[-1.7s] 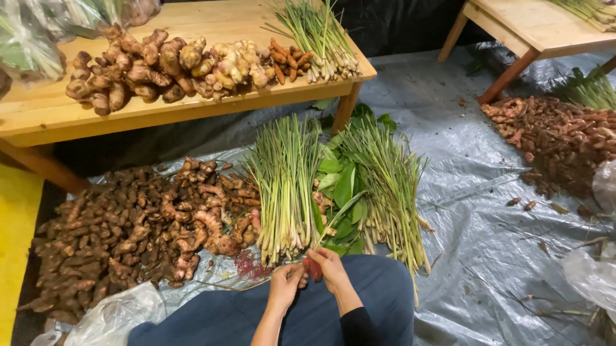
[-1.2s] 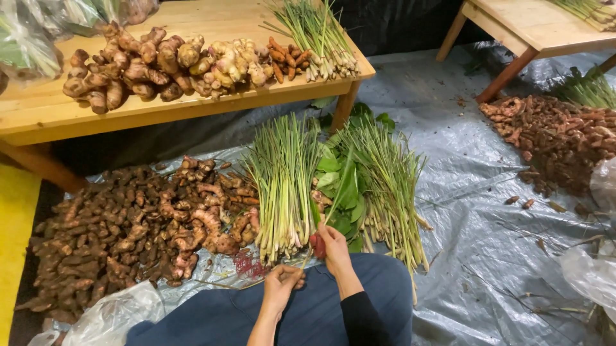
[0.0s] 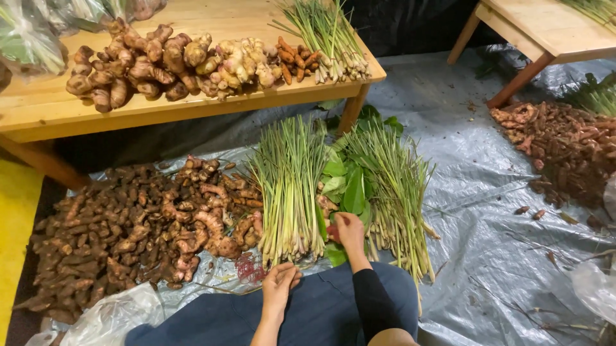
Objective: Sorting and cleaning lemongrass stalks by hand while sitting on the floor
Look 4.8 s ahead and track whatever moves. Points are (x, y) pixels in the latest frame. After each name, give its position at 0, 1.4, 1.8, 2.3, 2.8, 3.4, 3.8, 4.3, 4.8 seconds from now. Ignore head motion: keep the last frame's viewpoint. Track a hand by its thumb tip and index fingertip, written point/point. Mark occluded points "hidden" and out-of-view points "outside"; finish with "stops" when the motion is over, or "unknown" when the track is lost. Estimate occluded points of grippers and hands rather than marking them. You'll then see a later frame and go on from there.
small red bundle: (333, 232) (315, 276) (317, 275) (313, 263) (317, 270) (323, 267) stops
thin lemongrass leaf strip: (313, 258) (278, 269) (279, 269) (277, 267) (280, 274) stops
left hand: (292, 270)/(293, 265) (238, 270)/(242, 266) (235, 280)/(234, 279) (241, 279)/(207, 284) (236, 259)/(232, 260) (240, 258)/(237, 257) (280, 278)/(280, 271) (273, 271)/(270, 261) (283, 275)/(280, 268)
right hand: (338, 217)/(339, 215) (306, 267)/(306, 262) (312, 266)/(316, 262) (310, 255)/(324, 253) (314, 257)/(318, 257) (306, 257)/(306, 253) (284, 280)/(279, 262) (286, 276)/(284, 274) (304, 257)/(302, 261)

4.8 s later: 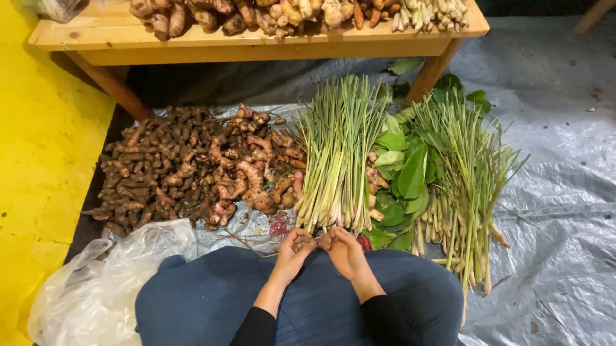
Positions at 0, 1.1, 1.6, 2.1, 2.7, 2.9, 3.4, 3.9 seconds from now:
left hand: (313, 245)/(311, 237) (314, 246)/(314, 248) (312, 246)/(313, 246) (286, 236)/(286, 233) (327, 213)/(321, 206) (328, 211)/(322, 209) (328, 209)/(324, 207) (329, 211)/(323, 203)
right hand: (338, 231)/(335, 235) (351, 222)/(352, 210) (351, 224)/(348, 210) (348, 219)/(346, 213) (339, 228)/(335, 217) stops

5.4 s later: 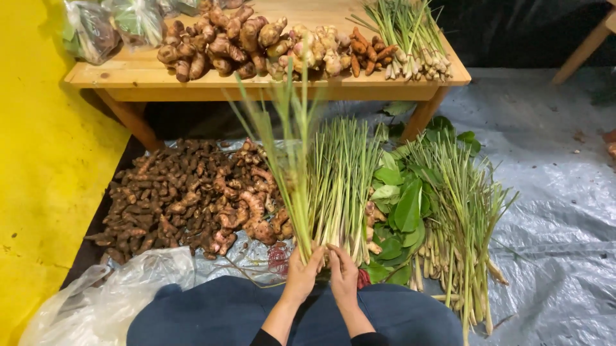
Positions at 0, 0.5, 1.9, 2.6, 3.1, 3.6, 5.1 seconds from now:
handful of lemongrass stalks: (294, 183) (222, 254) (253, 315) (256, 316) (257, 318) (258, 311) (219, 305)
left hand: (322, 250)/(320, 251) (303, 278)/(300, 267) (296, 272)/(290, 278) (294, 266)/(302, 264) (299, 268)/(303, 269) (305, 274)/(301, 276) (299, 260)/(298, 248)
right hand: (331, 255)/(328, 247) (306, 269)/(294, 263) (315, 252)/(309, 233) (316, 244)/(308, 229) (315, 248)/(306, 237) (303, 276)/(307, 242) (330, 243)/(320, 237)

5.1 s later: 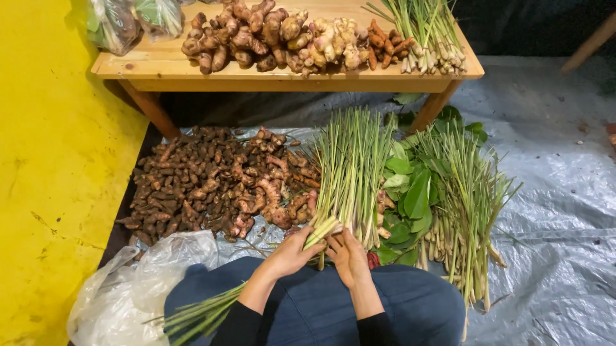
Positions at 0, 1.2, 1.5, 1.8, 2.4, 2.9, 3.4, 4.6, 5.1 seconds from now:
handful of lemongrass stalks: (245, 288) (296, 188) (306, 189) (340, 187) (364, 177) (366, 182) stops
left hand: (319, 248)/(317, 237) (315, 239)/(316, 234) (324, 245)/(323, 234) (329, 241)/(326, 226) (294, 249)/(295, 244) (293, 240)/(291, 240) (290, 238)/(287, 238) (330, 261)/(322, 254) (328, 253)/(323, 248)
right hand: (348, 232)/(337, 226) (330, 250)/(322, 239) (329, 256)/(328, 244) (338, 257)/(339, 240) (358, 227)/(369, 216) (365, 231)/(373, 216) (362, 243)/(362, 233) (343, 239)/(343, 236) (334, 246)/(335, 243)

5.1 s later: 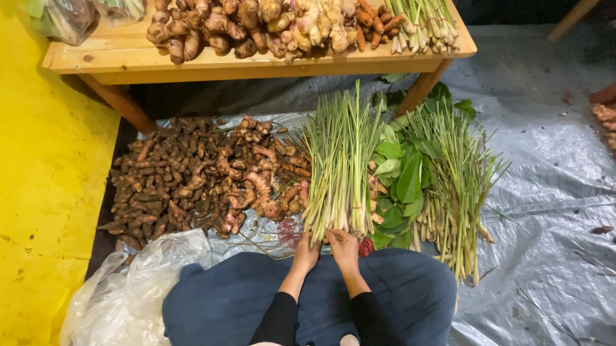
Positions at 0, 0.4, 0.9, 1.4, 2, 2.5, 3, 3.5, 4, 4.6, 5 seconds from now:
handful of lemongrass stalks: hidden hidden hidden (319, 184) (317, 183) (311, 186) (261, 177) (234, 211) (253, 251) (279, 269) (288, 254)
left hand: (320, 241)/(316, 235) (316, 230)/(318, 233) (320, 232)/(321, 232) (318, 226)/(326, 231) (317, 219)/(317, 220) (314, 222)/(317, 226) (297, 229)/(302, 221) (310, 228)/(308, 214) (324, 248)/(328, 237) (325, 245)/(318, 240) (316, 225)/(322, 230)
right hand: (327, 234)/(328, 231) (326, 222)/(334, 228) (327, 236)/(326, 241) (319, 231)/(328, 236) (326, 235)/(330, 242) (329, 220)/(336, 201) (331, 212)/(336, 201) (330, 230)/(322, 221) (345, 220)/(338, 220) (337, 210)/(332, 224) (332, 223)/(333, 203)

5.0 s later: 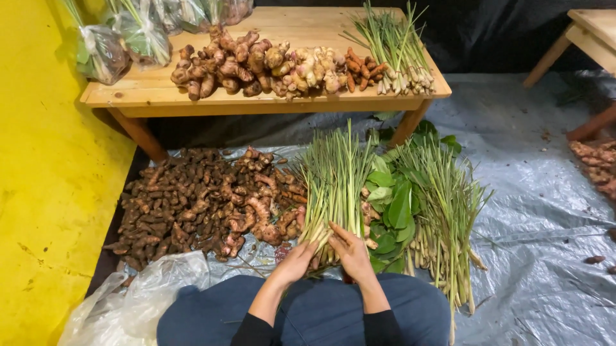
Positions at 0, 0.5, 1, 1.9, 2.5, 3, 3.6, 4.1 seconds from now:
handful of lemongrass stalks: (289, 272) (293, 290) (292, 294) (294, 291) (289, 289) (275, 292) (265, 287) (273, 280)
left hand: (315, 243)/(321, 249) (330, 246)/(329, 257) (332, 255)/(325, 269) (327, 242)/(332, 258) (329, 249)/(330, 259) (330, 253)/(327, 264) (326, 246)/(320, 240) (319, 240)/(302, 212)
right hand: (330, 242)/(331, 224) (332, 238)/(337, 219) (329, 247)/(332, 221) (340, 236)/(336, 226) (350, 238)/(345, 225) (338, 253)/(339, 233) (332, 256)/(332, 264) (347, 250)/(342, 232)

